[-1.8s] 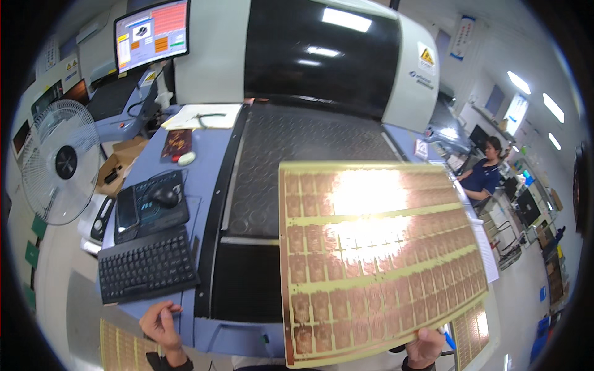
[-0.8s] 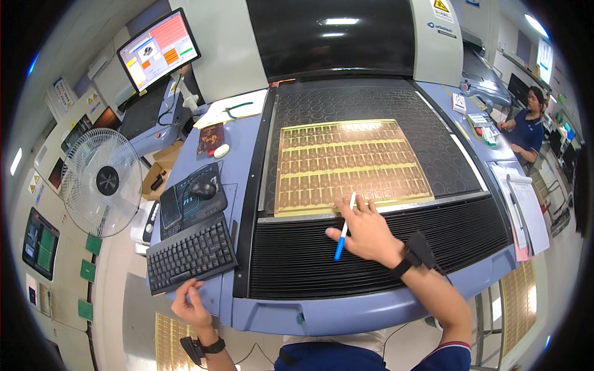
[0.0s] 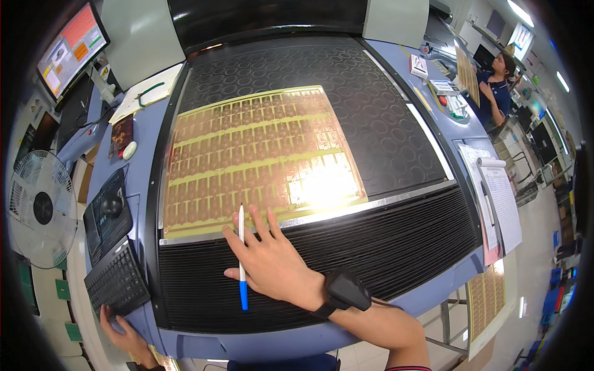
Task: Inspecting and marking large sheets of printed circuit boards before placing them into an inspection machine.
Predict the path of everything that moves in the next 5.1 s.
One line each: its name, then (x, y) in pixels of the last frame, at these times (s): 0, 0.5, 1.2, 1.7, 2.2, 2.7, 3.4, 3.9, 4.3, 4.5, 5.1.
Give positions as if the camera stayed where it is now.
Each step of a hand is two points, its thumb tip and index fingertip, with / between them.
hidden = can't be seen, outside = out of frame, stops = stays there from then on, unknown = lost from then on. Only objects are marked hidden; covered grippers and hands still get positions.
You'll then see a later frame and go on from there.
copper circuit board sheet: (260, 158) (243, 105) stops
white pen with blue cap: (242, 257) (260, 252) (249, 286) (248, 287) (248, 288) (249, 290) (246, 291) (246, 293) (247, 291) (248, 291) (241, 290)
left hand: (116, 317)/(102, 305) (155, 284)/(151, 274) (226, 283)/(223, 270) (224, 279)/(223, 267) (227, 282)/(227, 271) (227, 284)/(227, 273) (226, 285)/(222, 276) (227, 284)/(225, 275) (225, 282)/(225, 272) (227, 283)/(226, 273) (222, 282)/(219, 273)
right hand: (229, 270)/(232, 227) (242, 251)/(237, 228) (237, 291)/(229, 277) (235, 287)/(228, 275) (236, 288)/(235, 279) (236, 290)/(236, 281) (236, 291)/(228, 279) (234, 292)/(234, 283) (235, 290)/(232, 280) (237, 290)/(238, 282) (234, 292)/(230, 280)

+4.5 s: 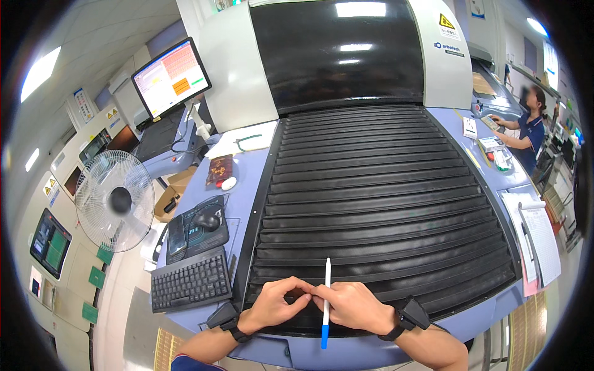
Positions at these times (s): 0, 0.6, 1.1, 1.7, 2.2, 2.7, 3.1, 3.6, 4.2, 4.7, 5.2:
copper circuit board sheet: (334, 164) (334, 164) (334, 164) (334, 164) (334, 164) (334, 164) (334, 164) (334, 164) (334, 164) (346, 190) (366, 128)
white pen with blue cap: (327, 303) (320, 303) (319, 296) (323, 299) (337, 290) (339, 292) (344, 288) (370, 271) (428, 192) (413, 217) (417, 227)
left hand: (308, 296)/(311, 288) (304, 296)/(303, 288) (300, 292)/(301, 285) (305, 295)/(303, 288) (244, 365)/(209, 347) unknown
right hand: (317, 301)/(320, 295) (313, 304)/(313, 293) (310, 300)/(312, 294) (313, 300)/(317, 295) (325, 287)/(321, 278) (327, 286)/(324, 279) (330, 282)/(328, 275) (353, 262)/(350, 257) (414, 188)/(415, 173) (398, 217)/(402, 200) (429, 177)/(423, 170)

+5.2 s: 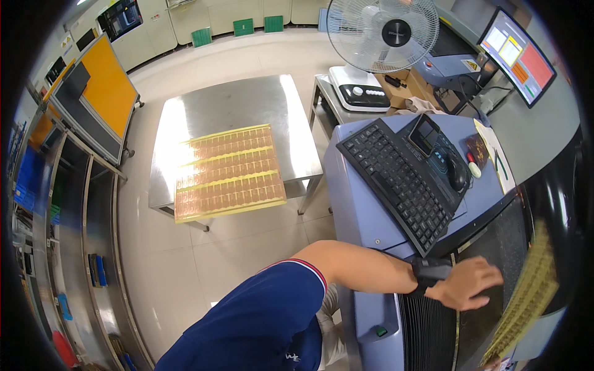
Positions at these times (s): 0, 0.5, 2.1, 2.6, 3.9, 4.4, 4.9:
copper circuit board sheet: (527, 297) (497, 299) (500, 308) (543, 280) hidden hidden hidden
white pen with blue cap: (467, 370) outside (448, 348) (451, 353) hidden hidden hidden
left hand: (481, 303)/(496, 281) (461, 299)/(477, 271) (432, 236)/(437, 223) (451, 328)/(458, 324) unknown
right hand: (491, 364)/(495, 357) (476, 356)/(482, 345) (447, 339)/(459, 336) (454, 338)/(471, 329) unknown

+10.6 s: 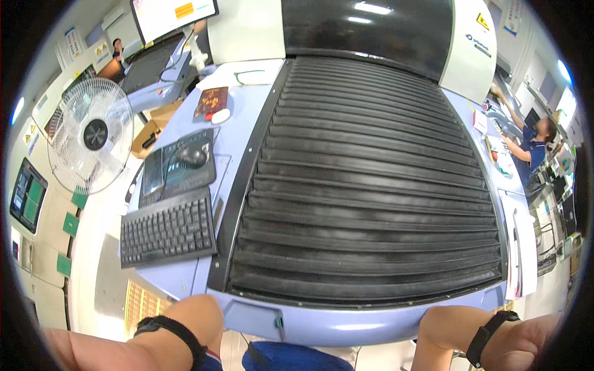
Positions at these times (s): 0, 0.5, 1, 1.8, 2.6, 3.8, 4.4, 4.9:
copper circuit board sheet: hidden hidden (387, 45) (343, 151) (259, 248) (265, 246) (104, 321) (149, 336)
white pen with blue cap: hidden hidden (505, 367) (409, 203) (420, 302) (413, 312) (443, 305) (451, 320)

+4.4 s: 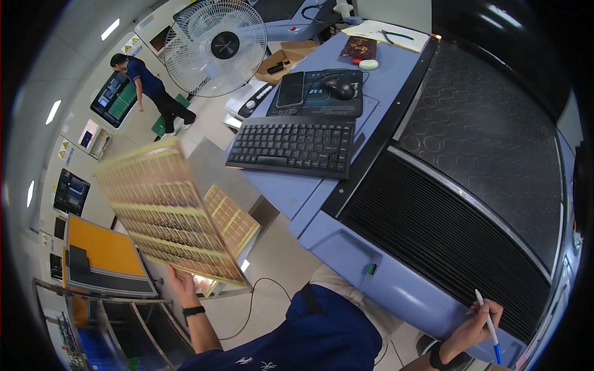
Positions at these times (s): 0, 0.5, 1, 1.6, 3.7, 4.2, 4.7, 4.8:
copper circuit board sheet: (167, 213) (203, 242) (217, 235) hidden hidden (200, 206) stops
white pen with blue cap: (489, 326) (483, 347) outside outside outside outside hidden hidden
copper circuit board sheet: outside outside outside outside (564, 256) (549, 249) (526, 149) (515, 132)
left hand: (168, 268)/(170, 259) (213, 275)/(216, 275) (215, 271)/(219, 271) (283, 187)/(286, 188) (280, 168)/(285, 177) (284, 179)/(290, 188) (280, 179)/(288, 181) (280, 176)/(289, 179)
right hand: (488, 303)/(484, 303) (485, 349)/(488, 342) outside outside (467, 352)/(490, 335) (477, 356)/(495, 347) unknown

